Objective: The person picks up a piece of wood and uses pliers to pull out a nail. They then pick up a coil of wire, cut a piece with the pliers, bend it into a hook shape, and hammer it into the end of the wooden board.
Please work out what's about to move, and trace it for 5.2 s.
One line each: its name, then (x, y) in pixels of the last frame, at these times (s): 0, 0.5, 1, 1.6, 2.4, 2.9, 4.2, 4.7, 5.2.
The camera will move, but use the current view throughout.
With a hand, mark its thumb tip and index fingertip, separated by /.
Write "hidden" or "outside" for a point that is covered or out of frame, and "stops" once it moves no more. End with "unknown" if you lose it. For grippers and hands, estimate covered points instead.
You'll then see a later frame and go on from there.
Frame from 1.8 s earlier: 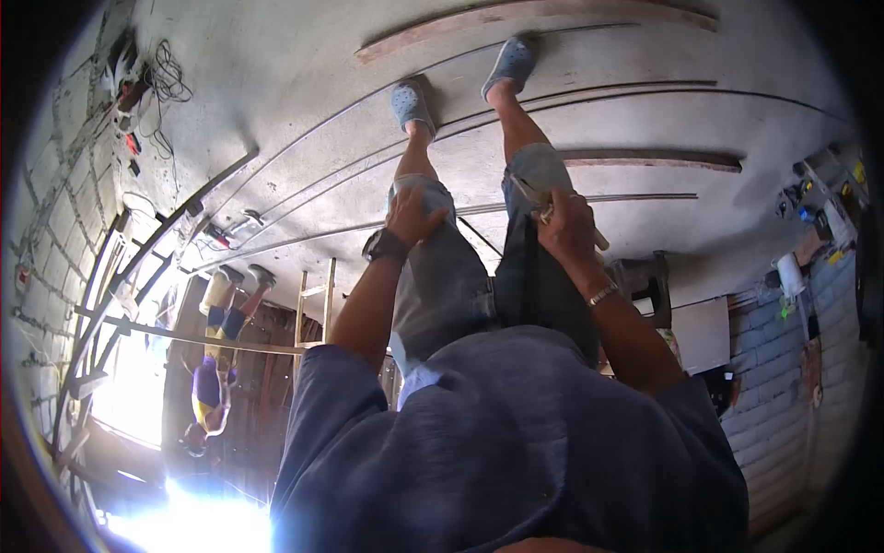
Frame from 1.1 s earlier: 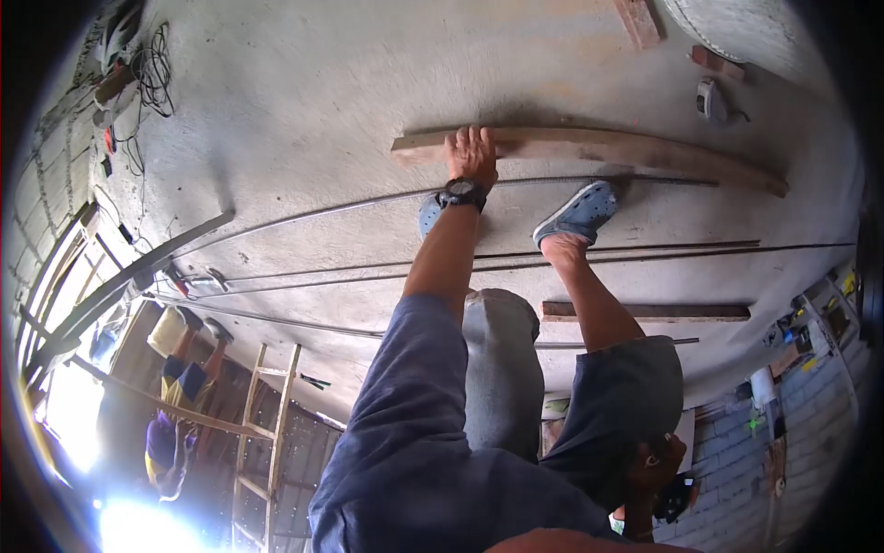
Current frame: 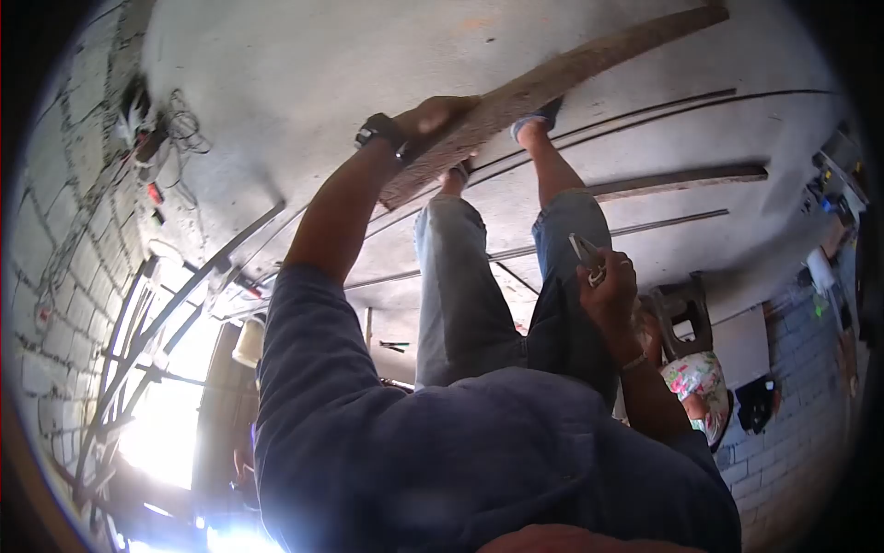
long wooden plank: (532, 90) (671, 72) (752, 52) outside hidden (836, 156) (635, 69) (603, 20) (647, 37)
metal pliers with pale handles: (588, 260) (614, 265) (641, 251) (635, 190) (689, 195) (743, 354) (560, 314) (598, 225) (607, 221)
left hand: (473, 103)/(480, 115) (508, 111)/(517, 133) (531, 110)/(484, 81) (423, 43)/(420, 25) (553, 6)/outside unknown
right hand: (585, 267)/(600, 252) (597, 266)/(611, 257) (627, 248)/(641, 236) (620, 191)/(638, 184) (681, 217)/(678, 208) (724, 383)/(723, 362) (573, 303)/(564, 305) (596, 213)/(595, 223) (603, 219)/(603, 223)

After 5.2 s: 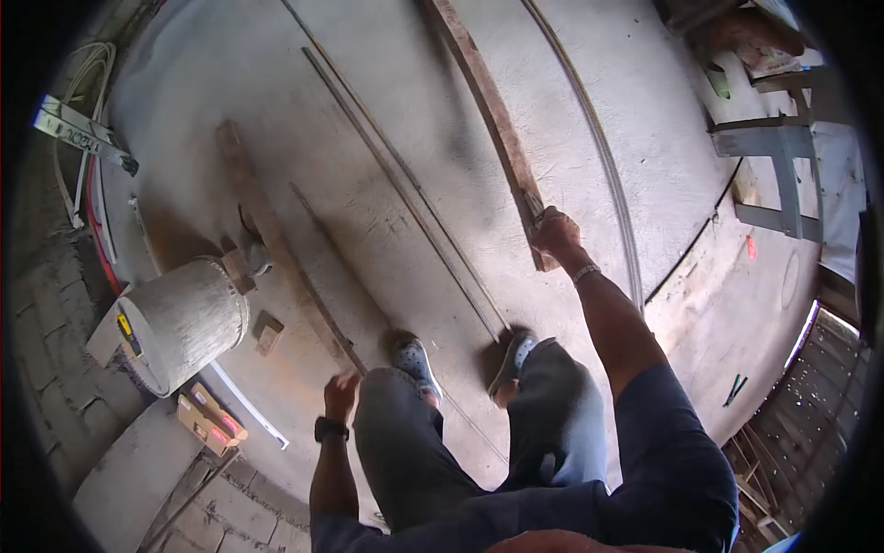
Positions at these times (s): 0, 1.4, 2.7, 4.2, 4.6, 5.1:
wooden plank with a sawn end: (490, 111) outside hidden hidden hidden hidden

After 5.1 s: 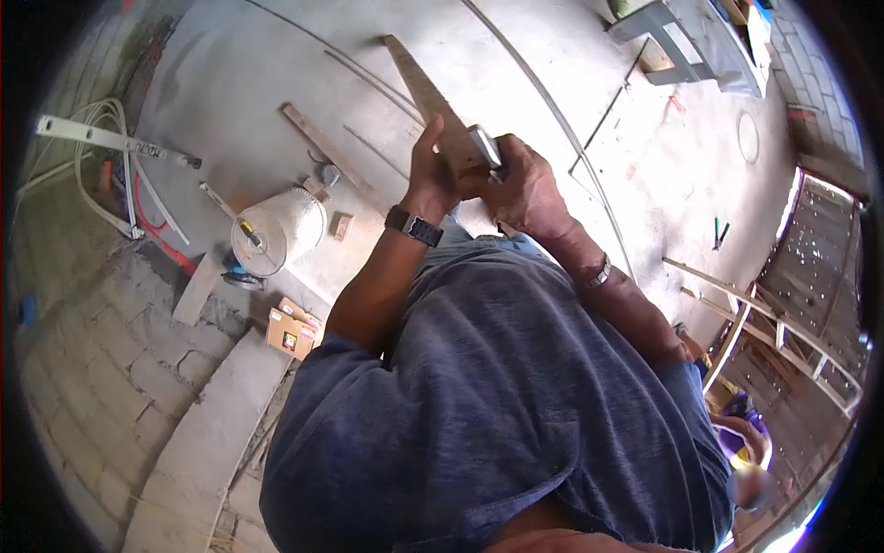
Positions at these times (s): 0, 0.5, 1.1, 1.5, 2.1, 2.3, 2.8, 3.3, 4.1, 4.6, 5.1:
wooden plank with a sawn end: (432, 108) (417, 72) (422, 98) (432, 112) (454, 120) (466, 121) (476, 116) (497, 97) (463, 77) (443, 87) (432, 95)
metal pliers with pale handles: (490, 156) (489, 88) (492, 121) (502, 170) (522, 192) (541, 195) (547, 203) (565, 188) (554, 153) (539, 159) (528, 168)
left hand: (434, 111)/(481, 121) (411, 72)/(454, 66) (401, 96)/(468, 109) (448, 130)/(485, 147) (477, 145)/(498, 157) (507, 151)/(505, 164) (485, 124)/(506, 133) (508, 103)/(522, 107) (515, 108)/(516, 98) (470, 98)/(489, 96) (466, 104)/(503, 108)
right hand: (473, 178)/(497, 159) (438, 98)/(482, 91) (451, 144)/(485, 130) (475, 190)/(496, 174) (495, 202)/(516, 196) (519, 196)/(536, 184) (544, 172)/(524, 188) (560, 151)/(552, 156) (544, 104)/(535, 109) (509, 146)/(520, 141) (499, 158)/(504, 149)

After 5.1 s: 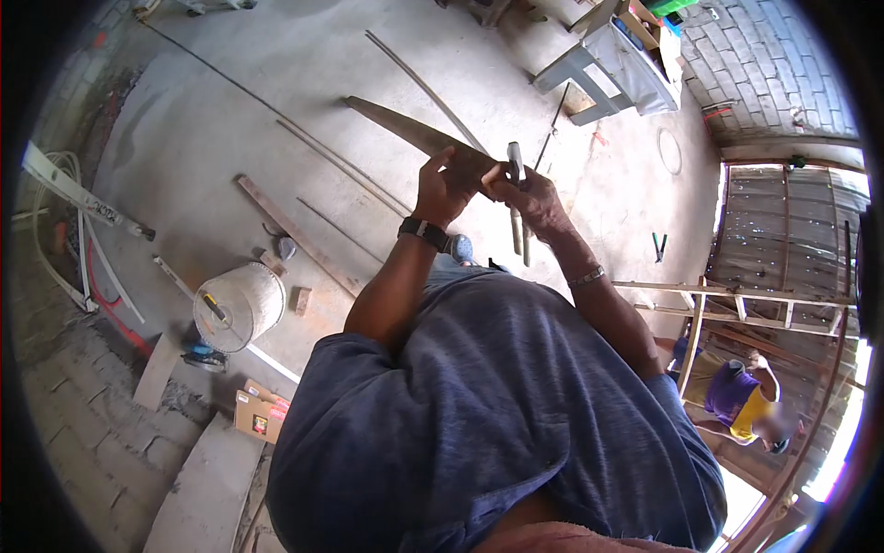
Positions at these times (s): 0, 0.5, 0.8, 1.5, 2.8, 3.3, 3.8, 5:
wooden plank with a sawn end: (428, 140) (426, 140) (439, 142) (439, 142) (587, 176) (675, 211) (723, 205) (708, 184)
metal pliers with pale handles: (518, 191) (511, 196) (519, 188) (526, 184) (635, 211) (714, 235) (731, 227) (611, 313)
left hand: (455, 148)/(482, 151) (441, 159)/(463, 151) (445, 156)/(465, 150) (435, 150)/(456, 155) (530, 159)/(547, 176) (647, 191)/(644, 211) (665, 217)/(673, 186) (709, 190)/(714, 175)
right hand: (496, 184)/(494, 180) (499, 158)/(491, 182) (504, 155)/(499, 172) (501, 166)/(505, 169) (628, 234)/(639, 194) (712, 246)/(716, 224) (736, 210)/(727, 202) (607, 308)/(603, 316)

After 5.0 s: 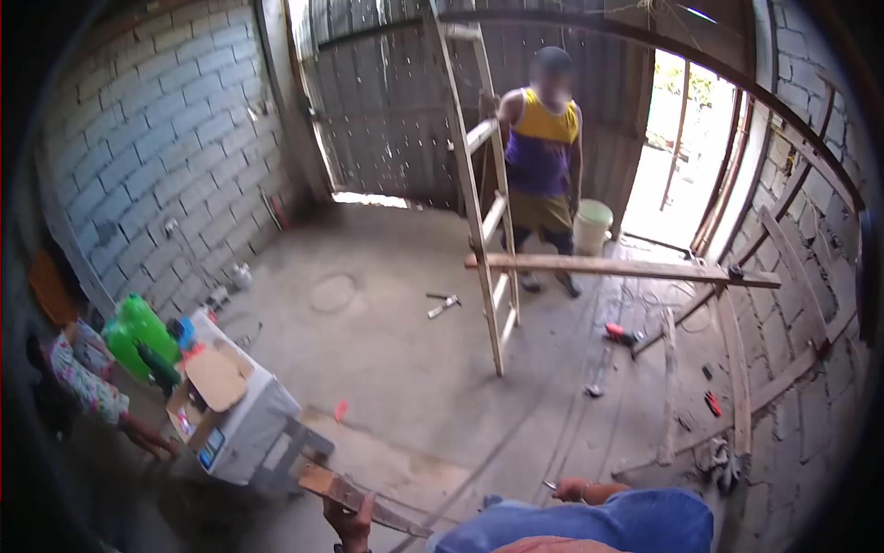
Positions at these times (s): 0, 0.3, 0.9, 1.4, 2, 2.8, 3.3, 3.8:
wooden plank with a sawn end: (362, 503) (343, 443) (328, 347) (324, 307) (311, 253) (327, 173) (365, 137) (407, 113)
metal pliers with pale handles: (555, 487) (533, 444) (501, 406) (471, 369) (418, 284) (416, 227) (420, 187) (430, 202)
left hand: (370, 499)/(344, 486) (349, 434)/(323, 426) (338, 346)/(327, 340) (332, 304)/(323, 299) (318, 250)/(308, 248) (325, 170)/(321, 168) (368, 135)/(365, 132) (412, 111)/(410, 110)
right hand: (550, 497)/(560, 500) (534, 460)/(538, 458) (520, 446)/(526, 449) (459, 366)/(466, 372) (413, 285)/(420, 289) (414, 228)/(418, 232) (416, 184)/(421, 188) (426, 201)/(427, 205)

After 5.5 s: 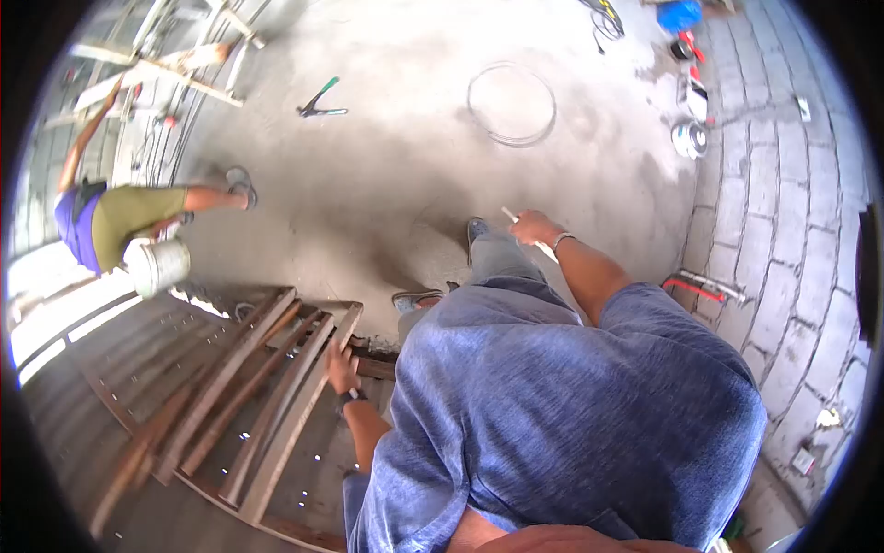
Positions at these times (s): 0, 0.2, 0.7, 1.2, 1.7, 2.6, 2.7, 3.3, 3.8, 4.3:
wooden plank with a sawn end: (300, 415) (269, 404) stops
metal pliers with pale handles: (528, 232) (593, 224) (586, 176) (593, 184) (605, 197) (604, 191) (602, 188) (600, 192) (595, 180) (645, 103)
coil of wire: (511, 105) (511, 105) (511, 105) (511, 105) (517, 105) (541, 81) (542, 77) (527, 98) (553, 40) outside
left hand: (343, 350)/(333, 345) (376, 241)/(366, 246) (458, 100)/(445, 107) (485, 114)/(473, 119) (480, 127)/(474, 129) (505, 85)/(505, 89) (510, 82)/(508, 86) (492, 102)/(494, 110) (531, 26)/(533, 32) outside
right hand: (519, 234)/(521, 232) (576, 210)/(577, 211) (577, 168)/(585, 177) (586, 181)/(591, 186) (599, 195)/(602, 200) (597, 189)/(601, 192) (595, 186)/(600, 189) (592, 189)/(597, 194) (591, 177)/(597, 183) (633, 93)/(630, 94)

